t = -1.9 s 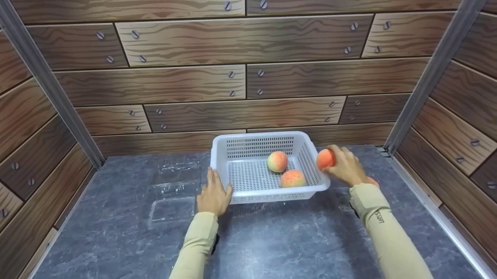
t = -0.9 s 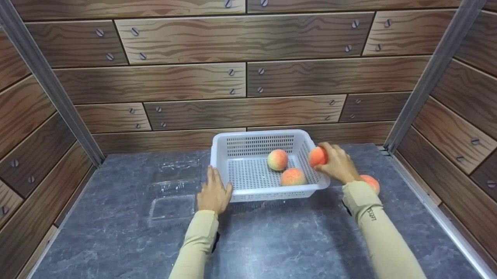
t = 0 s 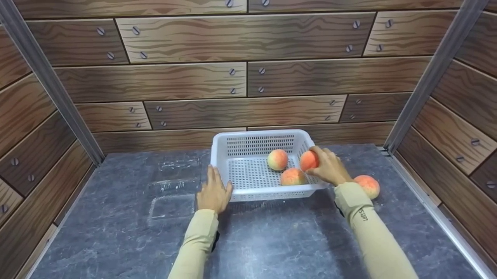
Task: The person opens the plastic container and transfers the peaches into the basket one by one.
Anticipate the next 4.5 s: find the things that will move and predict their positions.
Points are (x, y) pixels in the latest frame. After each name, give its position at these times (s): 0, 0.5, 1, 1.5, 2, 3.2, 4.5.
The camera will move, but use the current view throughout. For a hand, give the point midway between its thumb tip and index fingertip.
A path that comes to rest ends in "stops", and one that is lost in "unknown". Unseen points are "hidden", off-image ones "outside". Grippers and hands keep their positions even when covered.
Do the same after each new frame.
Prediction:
red-orange peach: (309, 161) (301, 164) (294, 165) (289, 167) (284, 169) (275, 174) (269, 177)
right hand: (313, 164) (306, 167) (299, 168) (294, 170) (290, 170) (279, 176) (273, 177)

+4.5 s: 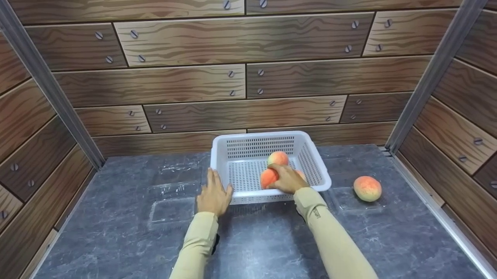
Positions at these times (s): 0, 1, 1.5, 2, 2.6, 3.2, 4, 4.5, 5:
red-orange peach: (269, 179) (267, 182) (266, 181) (259, 173) stops
right hand: (273, 180) (280, 184) (279, 185) (275, 180) (277, 180) (286, 172) (302, 168) (307, 167) (316, 167)

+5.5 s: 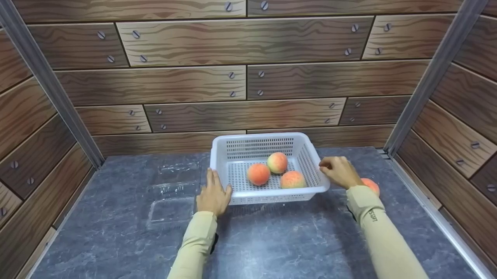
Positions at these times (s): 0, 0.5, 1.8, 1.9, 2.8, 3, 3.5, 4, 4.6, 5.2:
right hand: (325, 170) (333, 171) (354, 179) (356, 180) (365, 184) (364, 187) (364, 188) (363, 187) stops

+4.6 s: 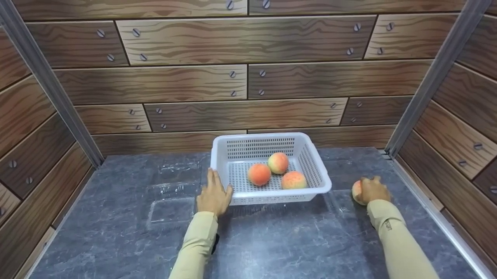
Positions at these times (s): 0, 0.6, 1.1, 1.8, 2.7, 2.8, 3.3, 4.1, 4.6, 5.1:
yellow-pink peach: (363, 192) (362, 193) (361, 193) (361, 181) (350, 170) (349, 169) (345, 165) (338, 161) (331, 158) (327, 158)
right hand: (363, 190) (363, 192) (361, 192) (362, 180) (352, 171) (351, 170) (348, 167) (341, 163) (335, 160) (330, 160)

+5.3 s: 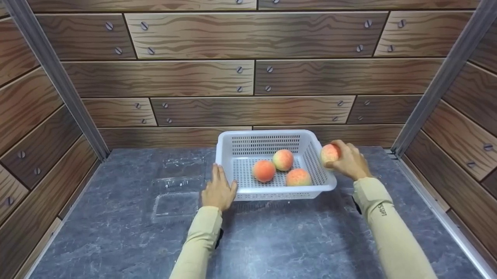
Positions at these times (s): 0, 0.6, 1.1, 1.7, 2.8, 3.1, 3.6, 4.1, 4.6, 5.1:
yellow-pink peach: (331, 156) (323, 155) (316, 158) (309, 158) (288, 164) (284, 166) (279, 172) (277, 175) stops
right hand: (334, 158) (325, 158) (320, 159) (312, 160) (292, 166) (288, 168) (283, 173) (281, 176) stops

